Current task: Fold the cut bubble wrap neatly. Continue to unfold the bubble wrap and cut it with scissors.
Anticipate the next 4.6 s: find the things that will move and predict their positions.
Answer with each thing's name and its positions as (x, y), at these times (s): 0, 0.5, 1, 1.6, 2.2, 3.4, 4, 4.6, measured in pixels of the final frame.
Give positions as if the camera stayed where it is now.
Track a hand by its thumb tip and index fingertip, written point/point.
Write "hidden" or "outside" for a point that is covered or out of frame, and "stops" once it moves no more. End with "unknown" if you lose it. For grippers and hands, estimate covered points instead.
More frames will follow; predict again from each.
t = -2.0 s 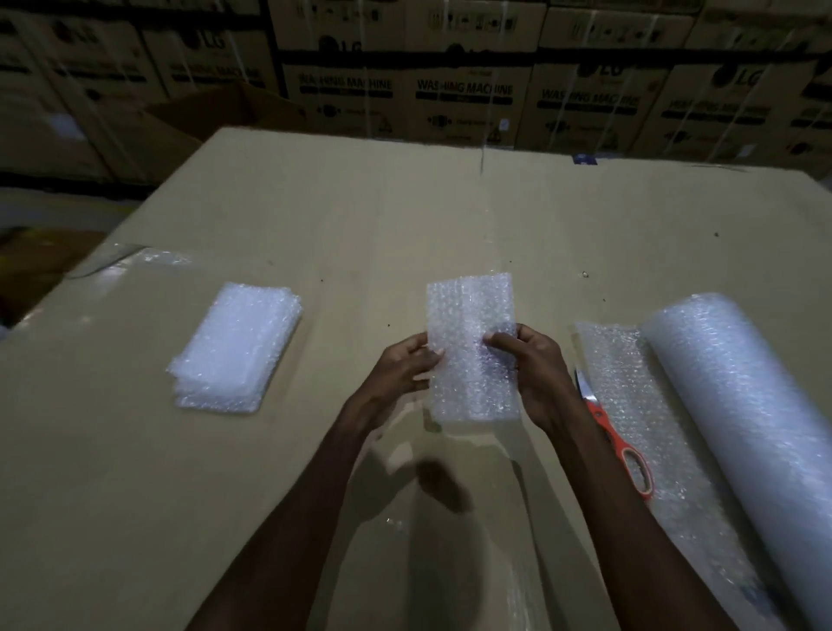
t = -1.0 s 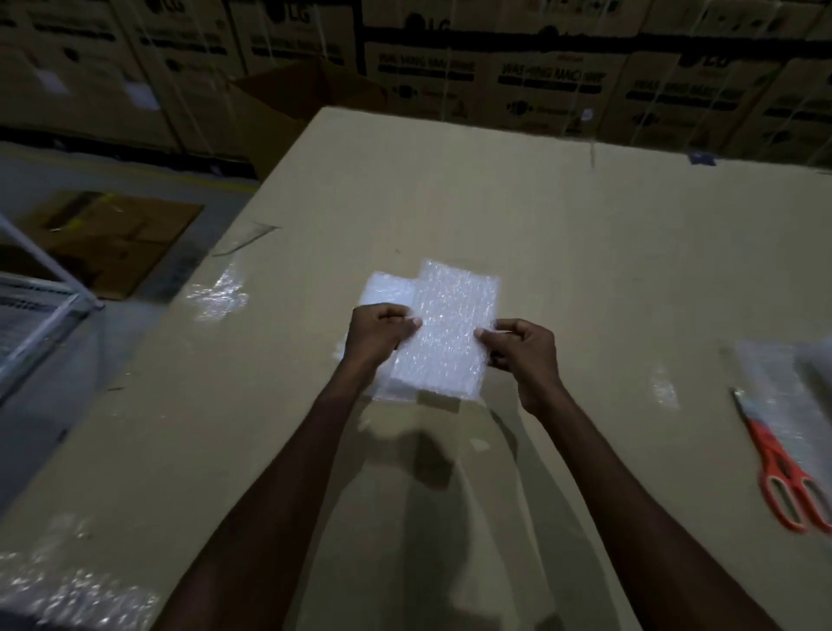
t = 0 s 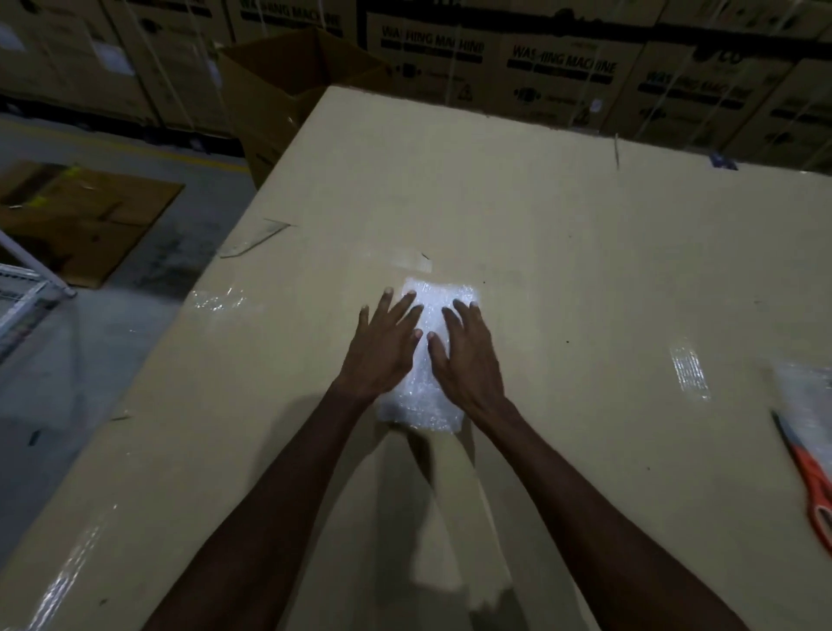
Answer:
orange-handled scissors: (811, 476) (811, 476) (811, 476) (811, 476) (811, 476) (811, 476) (811, 476) (706, 441)
bubble wrap sheet: (810, 410) (810, 410) (810, 410) (810, 410) (828, 526) (806, 521) (826, 518) (826, 518)
left hand: (416, 328)/(415, 308) (418, 347)/(411, 333) (508, 387)/(498, 346) outside/(809, 503) outside outside (807, 533)/(721, 463) (741, 524)/(673, 451)
right hand: (434, 334)/(448, 313) (432, 354)/(452, 322) (566, 389)/(570, 354) outside outside outside outside (731, 474)/(751, 471)

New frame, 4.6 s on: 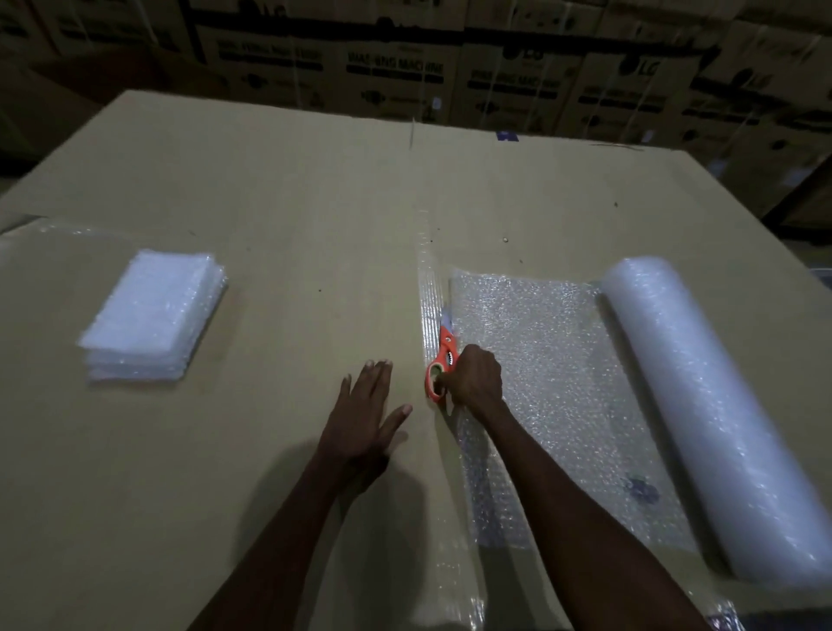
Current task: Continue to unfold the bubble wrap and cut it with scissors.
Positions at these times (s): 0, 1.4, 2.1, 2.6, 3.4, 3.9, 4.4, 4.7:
orange-handled scissors: (445, 358) (662, 557) outside (640, 626) (628, 604) (632, 608) stops
left hand: (407, 404)/(386, 364) (561, 496)/(524, 437) (535, 481)/(519, 435) (536, 485)/(516, 436) (533, 482)/(516, 435) (533, 482)/(516, 435) (536, 488)/(515, 438) (537, 490)/(514, 439)
right hand: (437, 375)/(459, 370) (699, 597)/(656, 603) outside outside outside outside outside outside

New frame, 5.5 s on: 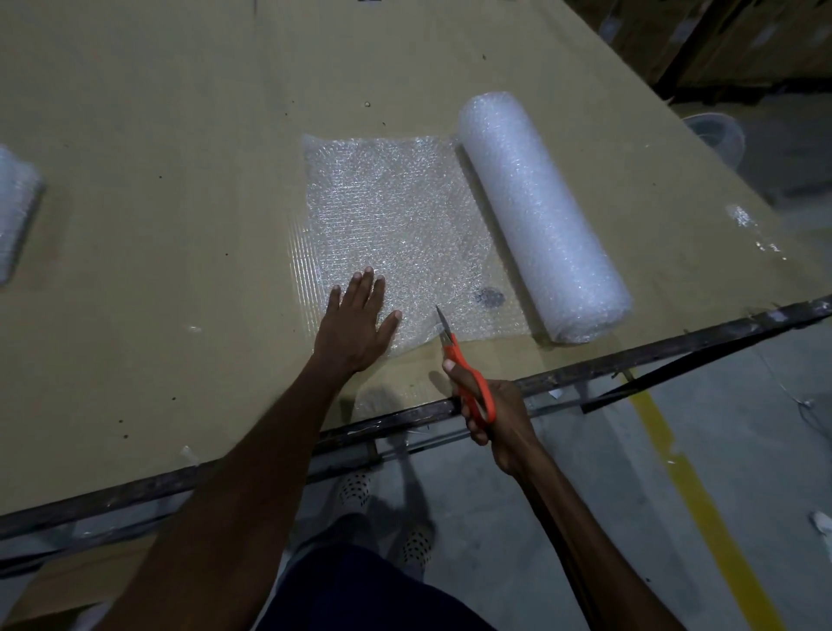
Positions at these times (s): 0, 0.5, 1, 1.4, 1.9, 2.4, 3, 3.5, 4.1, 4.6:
orange-handled scissors: (459, 360) (459, 353) (455, 345) (458, 358) (456, 356) (455, 351) (454, 337) (446, 320) (443, 313) (440, 300)
left hand: (396, 314)/(378, 279) (395, 314)/(377, 279) (394, 314)/(377, 281) (394, 315)/(376, 281) (392, 316)/(375, 282) (393, 288)/(375, 260) (393, 285)/(374, 252) stops
right hand: (445, 364)/(453, 398) (443, 357)/(452, 389) (438, 351)/(453, 381) (440, 365)/(453, 392) (436, 362)/(453, 389) (436, 358)/(455, 387) (435, 341)/(450, 367) (427, 326)/(446, 354) (422, 319)/(445, 349) (422, 301)/(438, 329)

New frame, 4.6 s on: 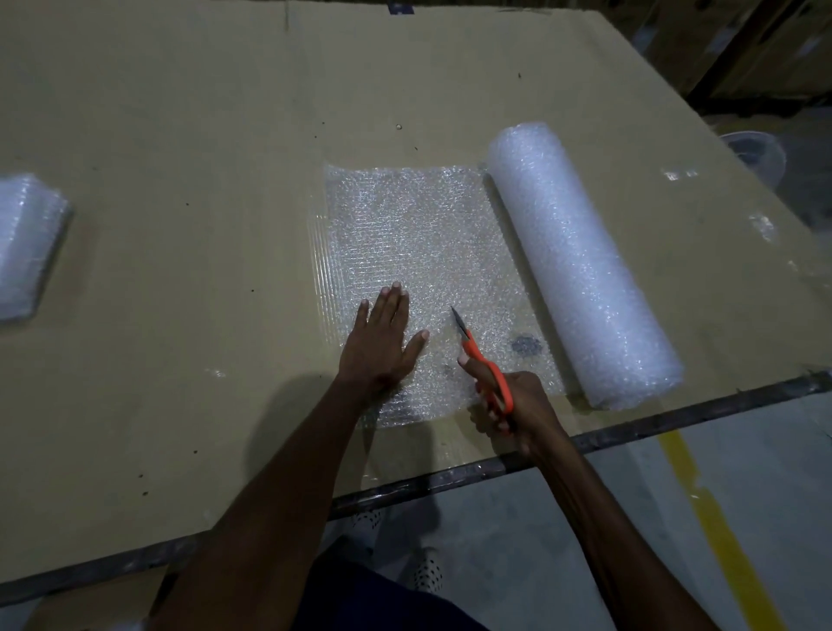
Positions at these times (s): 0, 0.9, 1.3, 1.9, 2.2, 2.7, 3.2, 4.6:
orange-handled scissors: (478, 358) (466, 333) (460, 322) (455, 318) (452, 312) (449, 299) (443, 279) (431, 257)
bubble wrap sheet: (397, 288) (394, 293) (391, 293) (392, 296) (390, 296) (391, 297) (392, 299) (386, 304)
left hand: (423, 332)/(402, 293) (416, 286)/(397, 255) (411, 287)/(394, 250) (411, 286)/(393, 249) (410, 287)/(393, 251) (409, 286)/(391, 250) (409, 288)/(390, 249) (393, 248)/(376, 218)
right hand: (459, 359)/(475, 389) (448, 334)/(463, 362) (442, 326)/(457, 358) (438, 323)/(455, 348) (434, 316)/(447, 343) (431, 301)/(444, 331) (425, 282)/(441, 310) (415, 262)/(433, 292)

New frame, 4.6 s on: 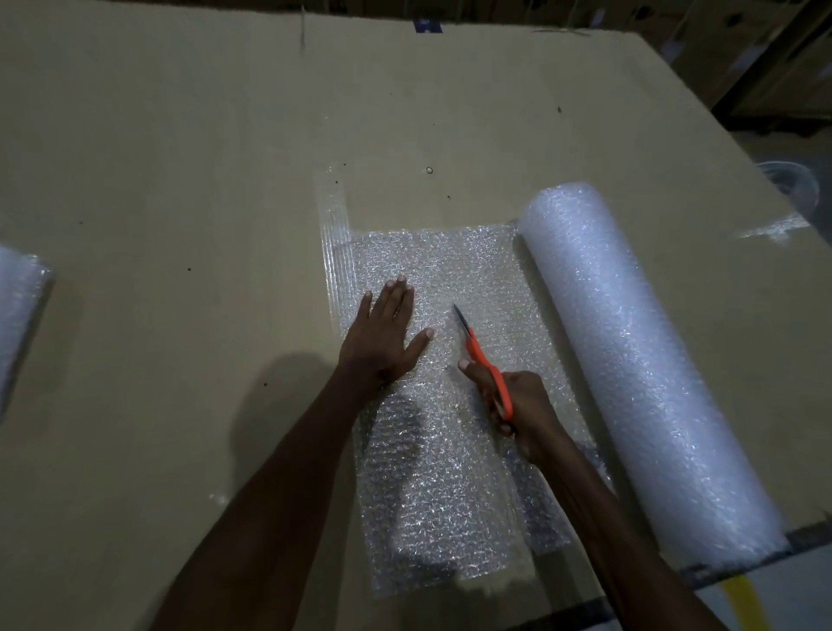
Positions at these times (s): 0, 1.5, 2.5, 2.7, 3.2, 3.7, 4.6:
orange-handled scissors: (480, 356) (464, 320) (460, 307) (457, 298) (452, 292) (449, 280) (443, 272)
bubble wrap sheet: (419, 393) (413, 413) (411, 403) (411, 403) (408, 400) (408, 393) (405, 389)
left hand: (428, 330)/(407, 287) (423, 343)/(401, 301) (413, 301)/(393, 259) stops
right hand: (461, 363)/(482, 398) (444, 325)/(466, 358) (443, 314)/(468, 345) (439, 304)/(457, 334) (436, 299)/(454, 324) (432, 288)/(450, 315) (428, 282)/(439, 304)

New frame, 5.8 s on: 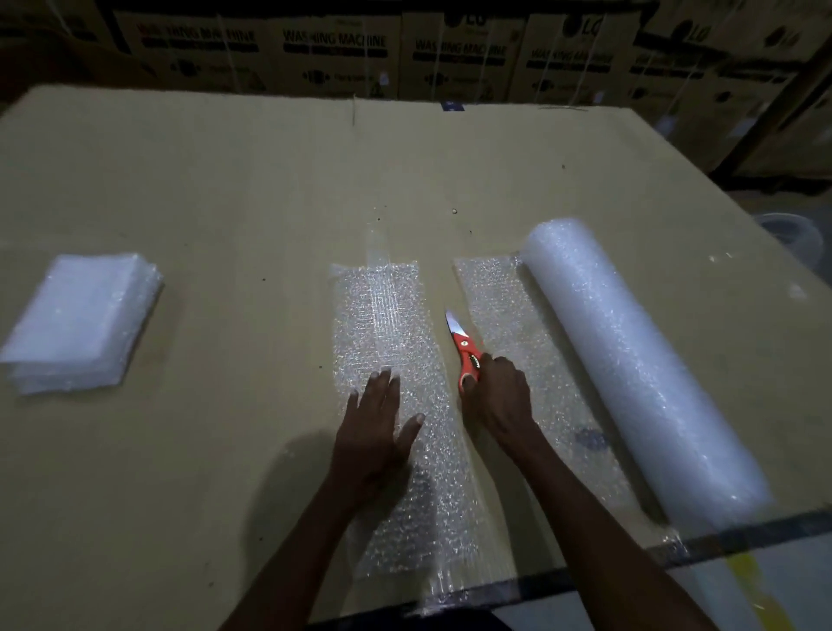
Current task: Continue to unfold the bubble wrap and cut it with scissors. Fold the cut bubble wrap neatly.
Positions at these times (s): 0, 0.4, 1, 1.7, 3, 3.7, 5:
orange-handled scissors: (465, 351) (464, 352) (486, 352) stops
bubble wrap sheet: (397, 403) (396, 404) (343, 383) (308, 370) (281, 349) (301, 313) (295, 307)
left hand: (422, 418)/(396, 391) (417, 443)/(390, 396) (341, 453)/(327, 421) (294, 447)/(283, 388) (239, 349)/(247, 345) (256, 260)/(255, 257) (274, 314)/(269, 294)
right hand: (469, 372)/(482, 368) (478, 397)/(484, 391) (378, 452)/(393, 418) (337, 438)/(364, 392) (333, 339)/(330, 334) (339, 259)/(342, 255) (288, 316)/(310, 286)

